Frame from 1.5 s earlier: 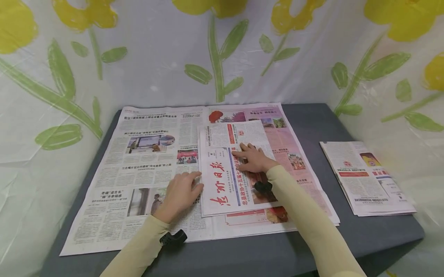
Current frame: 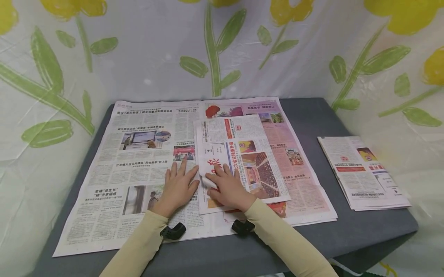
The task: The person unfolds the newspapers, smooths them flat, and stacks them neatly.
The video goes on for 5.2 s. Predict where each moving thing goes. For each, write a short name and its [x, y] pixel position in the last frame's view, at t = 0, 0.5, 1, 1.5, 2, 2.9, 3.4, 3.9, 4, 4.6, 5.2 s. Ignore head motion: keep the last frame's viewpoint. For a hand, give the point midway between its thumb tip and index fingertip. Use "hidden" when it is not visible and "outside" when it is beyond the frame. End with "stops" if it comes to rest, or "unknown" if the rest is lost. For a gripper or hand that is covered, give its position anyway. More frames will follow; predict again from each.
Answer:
newspaper with red masthead and orange page: [241, 163] [239, 164] [247, 154] [236, 160] [233, 162] [234, 161] [235, 162] [216, 169] [212, 170] [216, 169] [214, 162]
left hand: [194, 172] [198, 174] [185, 174] [158, 176] [156, 176] [196, 156] unknown
right hand: [203, 182] [217, 166] [281, 131] [302, 147] [308, 161] [253, 179] [246, 189] [246, 175] [245, 170] [235, 151] [232, 143]

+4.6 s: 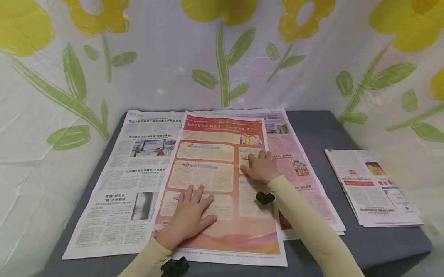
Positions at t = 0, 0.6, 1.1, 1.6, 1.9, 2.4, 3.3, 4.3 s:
left hand: [210, 205] [212, 197] [181, 178] [172, 176] [170, 174] [168, 173] [161, 171] [170, 177]
right hand: [241, 160] [238, 152] unknown

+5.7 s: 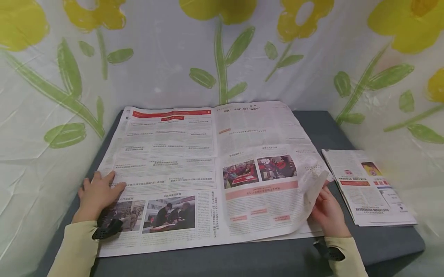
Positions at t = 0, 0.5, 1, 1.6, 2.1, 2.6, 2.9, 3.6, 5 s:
newspaper with red masthead and orange page: [216, 171] [217, 174] [222, 174] [225, 173] [220, 171] [226, 169] [224, 168] [219, 167] [219, 167]
newspaper with red banner and cartoon picture: [368, 186] [368, 186] [368, 186] [368, 186] [368, 186] [368, 186] [368, 186] [368, 186] [382, 179]
left hand: [116, 178] [116, 178] [117, 177] [117, 178] [123, 171] [170, 157] stops

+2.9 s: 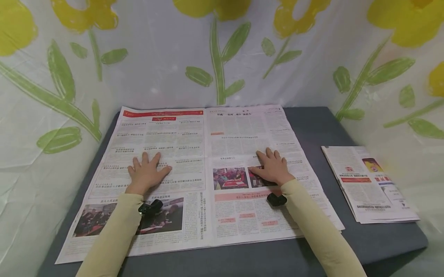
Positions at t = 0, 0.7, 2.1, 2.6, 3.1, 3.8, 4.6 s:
newspaper with red masthead and orange page: [207, 171] [177, 162] stops
newspaper with red banner and cartoon picture: [368, 183] [368, 183] [368, 182] [362, 174] [311, 143] [211, 171] [210, 175]
right hand: [250, 159] [251, 160] [352, 196] [361, 187] [321, 151] [212, 169] [207, 174]

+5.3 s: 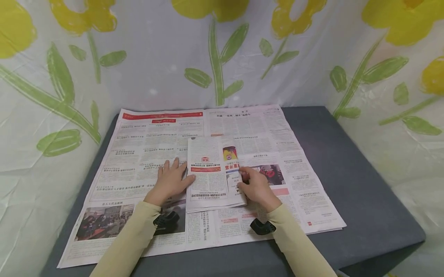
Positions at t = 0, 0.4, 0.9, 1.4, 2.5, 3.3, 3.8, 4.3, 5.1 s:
newspaper with red banner and cartoon picture: [215, 172] [215, 173] [214, 172] [215, 172] [231, 166] [244, 169] [244, 170] [243, 171] [221, 167]
left hand: [186, 168] [178, 174] [180, 178] [180, 177] [182, 177] [183, 178] [191, 178] [195, 182] [216, 204]
right hand: [235, 175] [208, 178] [187, 190] [196, 181] [260, 159] [300, 167] [276, 171] [240, 190] [233, 167]

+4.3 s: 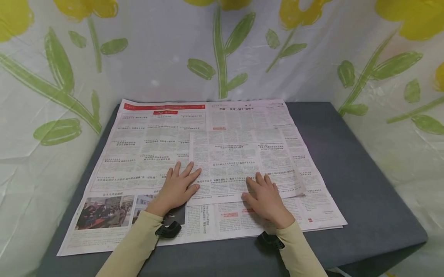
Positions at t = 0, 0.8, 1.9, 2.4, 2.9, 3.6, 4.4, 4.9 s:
newspaper with red banner and cartoon picture: [244, 166] [223, 162] [222, 158] [221, 158] [220, 157] [223, 157] [193, 157] [197, 159]
left hand: [195, 176] [217, 198] [232, 195] [255, 180] [256, 179] [230, 153] [106, 158] unknown
right hand: [241, 185] [235, 162] [256, 159] [260, 154] [260, 154] [251, 161] [252, 172] [258, 171]

